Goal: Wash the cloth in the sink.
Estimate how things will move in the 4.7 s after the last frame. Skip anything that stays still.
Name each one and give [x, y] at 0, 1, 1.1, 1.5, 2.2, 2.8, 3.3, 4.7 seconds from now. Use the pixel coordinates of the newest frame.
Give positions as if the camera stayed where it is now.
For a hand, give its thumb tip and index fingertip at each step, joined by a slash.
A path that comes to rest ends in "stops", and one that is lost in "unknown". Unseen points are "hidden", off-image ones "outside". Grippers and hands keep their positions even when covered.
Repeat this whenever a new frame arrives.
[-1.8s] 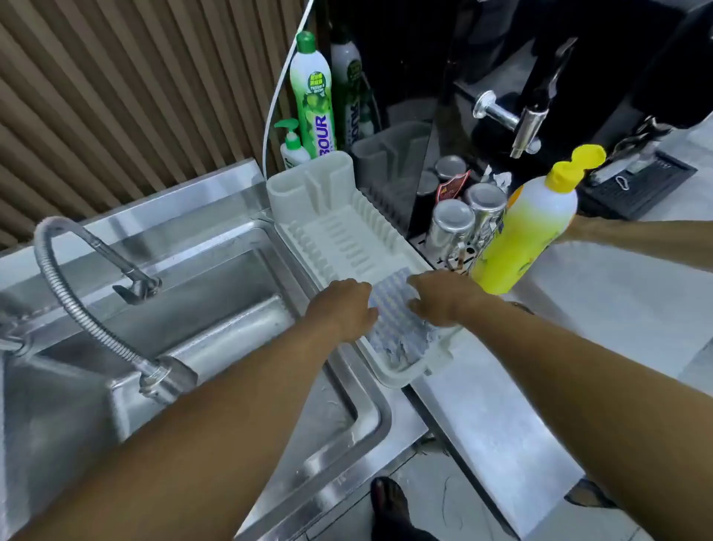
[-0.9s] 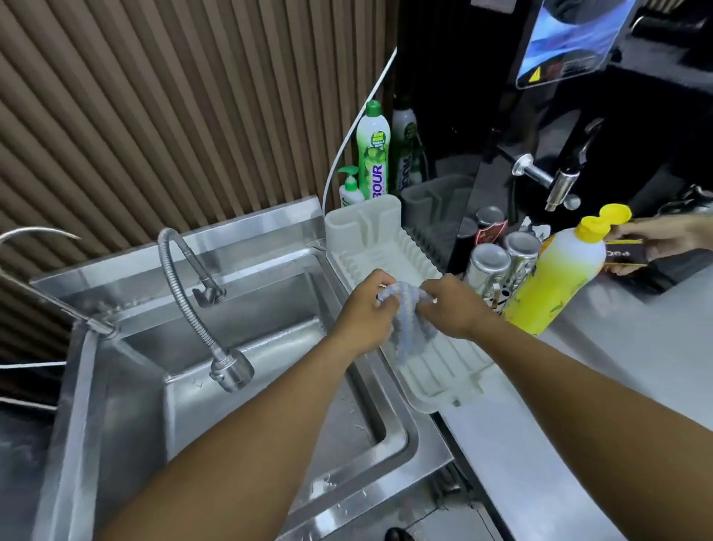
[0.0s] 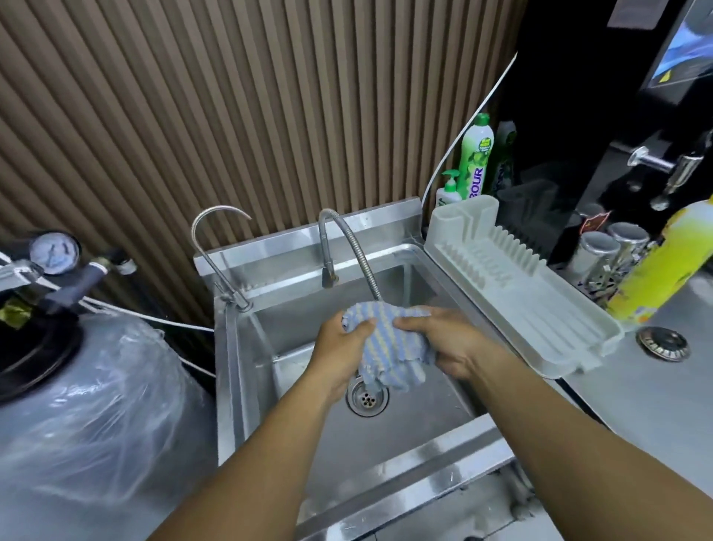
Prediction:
blue striped cloth: [389, 345] [406, 347] [418, 330] [415, 348] [405, 351] [400, 344] [413, 359] [404, 353]
left hand: [373, 319]/[373, 314] [388, 330]/[399, 323] [400, 312]/[407, 310] [369, 305]/[378, 303] [310, 278]/[321, 288] [390, 342]/[393, 330] [410, 326]/[419, 338] [401, 324]/[406, 330]
right hand: [393, 326]/[391, 321] [422, 328]/[407, 321] [434, 313]/[418, 312] [426, 324]/[409, 328] [413, 319]/[393, 327] [405, 325]/[401, 324] [413, 320]/[397, 331] [396, 329]/[392, 329]

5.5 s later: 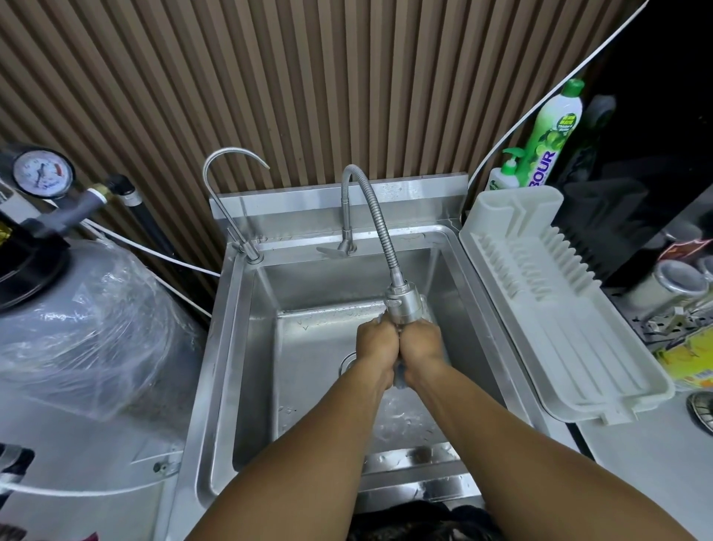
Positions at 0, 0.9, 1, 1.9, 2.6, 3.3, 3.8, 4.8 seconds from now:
blue striped cloth: [399, 366] [405, 356] [401, 357] [393, 345] [399, 363] [401, 357] [398, 357] [381, 363]
left hand: [396, 322]/[404, 329] [386, 325]/[396, 337] [385, 324]/[395, 329] [385, 325]/[393, 328] [400, 325]/[402, 340] [349, 245]/[351, 248] [357, 263]/[342, 236] [354, 353]/[357, 349]
right hand: [392, 329]/[386, 329] [427, 333]/[419, 339] [408, 332]/[402, 347] [403, 326]/[396, 324] [405, 331]/[399, 340] [420, 324]/[398, 332] [411, 323]/[400, 333] [397, 341]/[369, 350]

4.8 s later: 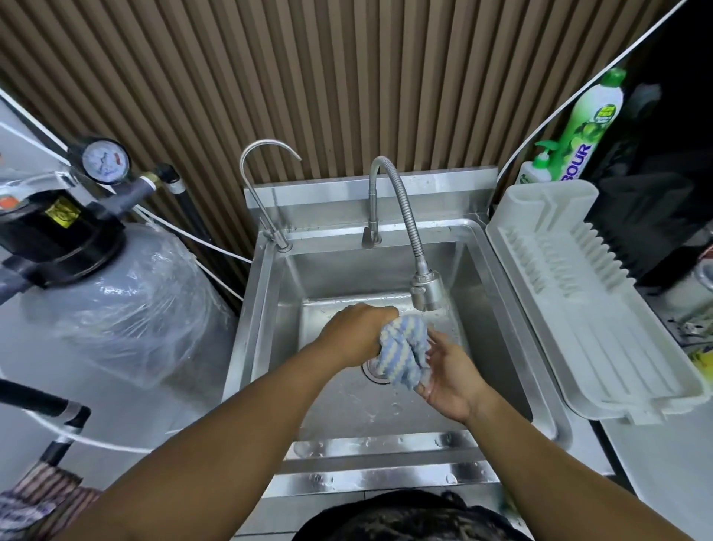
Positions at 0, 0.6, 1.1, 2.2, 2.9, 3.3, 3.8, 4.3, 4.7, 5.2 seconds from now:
blue striped cloth: [402, 349] [395, 371] [381, 352] [378, 347] [370, 336] [383, 358] [363, 347] [355, 333] [342, 302] [360, 331]
left hand: [377, 338]/[380, 334] [367, 342]/[371, 340] [378, 371]/[365, 367] [362, 346]/[369, 337] [337, 323]/[348, 314] [361, 329]/[363, 323] [357, 351]/[359, 349] [361, 358]/[350, 349] [325, 340]/[359, 310] [342, 330]/[344, 333]
right hand: [419, 328]/[392, 336] [369, 379]/[372, 376] [387, 356]/[382, 344] [366, 368]/[376, 361] [363, 306]/[348, 330] [355, 364]/[359, 355] [370, 343]/[366, 331] [367, 348]/[359, 321] [341, 352]/[344, 348] [364, 341]/[370, 343]

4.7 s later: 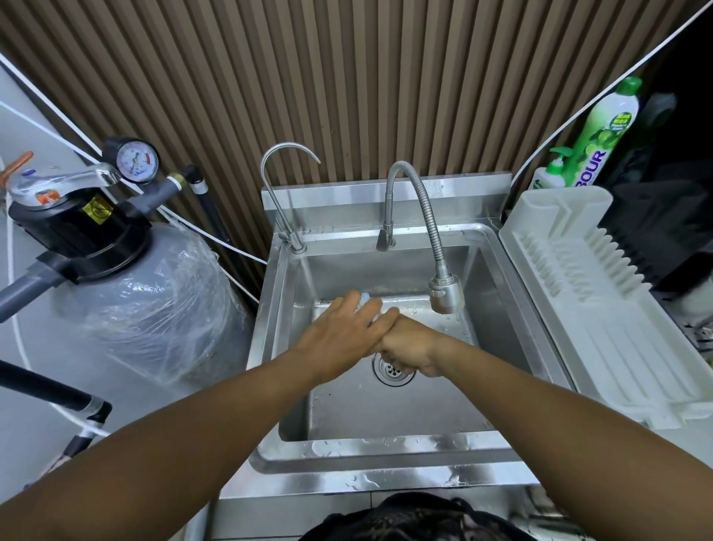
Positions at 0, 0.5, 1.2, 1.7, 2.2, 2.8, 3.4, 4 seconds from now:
blue striped cloth: [363, 302] [381, 330] [364, 297] [351, 266] [367, 287] [352, 289] [333, 263] [342, 251]
left hand: [345, 340]/[379, 310] [363, 330]/[365, 332] [387, 326]/[360, 316] [343, 296]/[375, 253] [357, 291]/[354, 286] [362, 317]/[348, 304] [319, 257]/[315, 238] [345, 232]/[339, 231]
right hand: [363, 351]/[365, 347] [384, 340]/[391, 343] [379, 293]/[376, 286] [360, 313]/[360, 307] [374, 294]/[375, 292] [366, 303]/[367, 284] [332, 270]/[338, 261] [353, 228]/[359, 216]

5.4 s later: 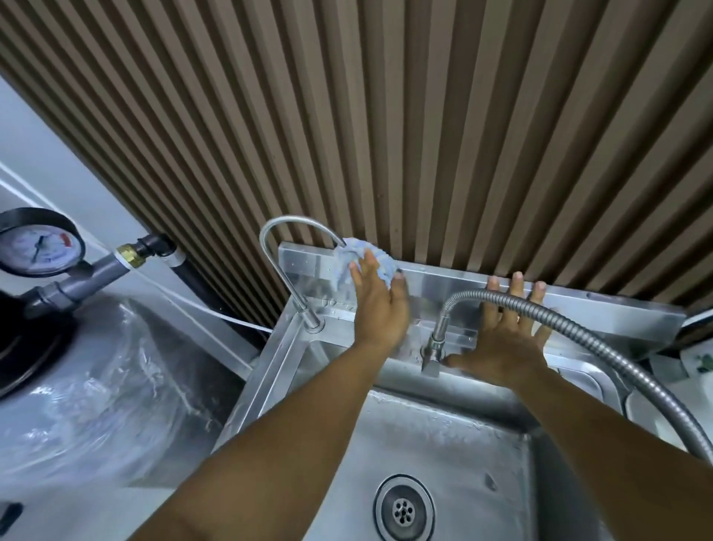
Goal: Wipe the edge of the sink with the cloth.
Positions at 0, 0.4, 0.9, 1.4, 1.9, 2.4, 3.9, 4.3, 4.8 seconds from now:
blue striped cloth: [362, 265] [302, 256] [306, 253] [454, 269] [278, 255] [336, 261] [403, 296] [397, 272] [424, 277]
left hand: [396, 272]/[367, 247] [339, 250]/[307, 242] [347, 264]/[320, 238] [422, 318]/[457, 299] [301, 235]/[272, 235] [373, 271]/[347, 250] [389, 337]/[417, 309] [396, 311]/[412, 283] [430, 327]/[457, 294]
right hand: [430, 352]/[502, 273] [435, 356]/[496, 273] [438, 356]/[500, 277] [437, 359]/[495, 280] [437, 354]/[499, 276] [440, 350]/[502, 277] [446, 349]/[504, 277] stops

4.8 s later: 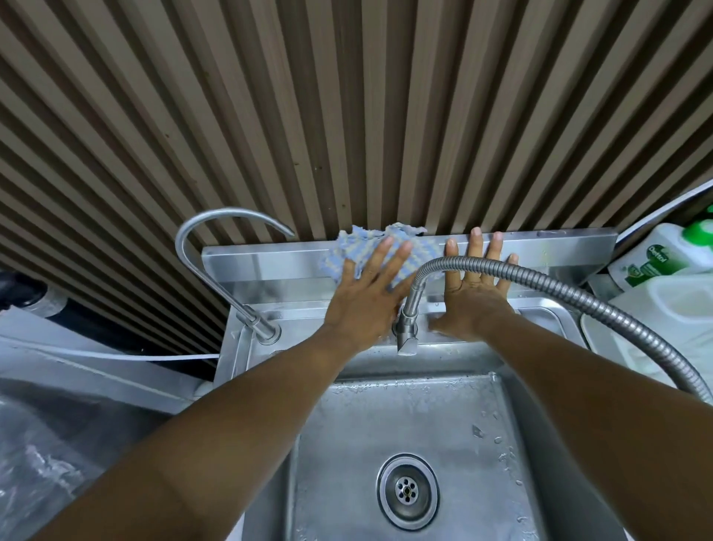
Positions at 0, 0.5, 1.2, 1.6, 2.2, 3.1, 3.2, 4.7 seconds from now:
blue striped cloth: [379, 252] [218, 265] [279, 296] [238, 274] [312, 253] [343, 283] [258, 291] [302, 286]
left hand: [397, 303]/[417, 262] [260, 235]/[211, 249] [287, 250]/[276, 289] [299, 264]/[246, 264] [353, 275]/[333, 240] [278, 231]/[314, 258] [249, 241]/[261, 285] [343, 323]/[333, 290]
right hand: [421, 319]/[463, 234] [419, 319]/[460, 233] [419, 319]/[460, 234] [420, 321]/[459, 233] [424, 319]/[457, 234] [429, 319]/[455, 235] [430, 318]/[455, 236] [434, 310]/[458, 234]

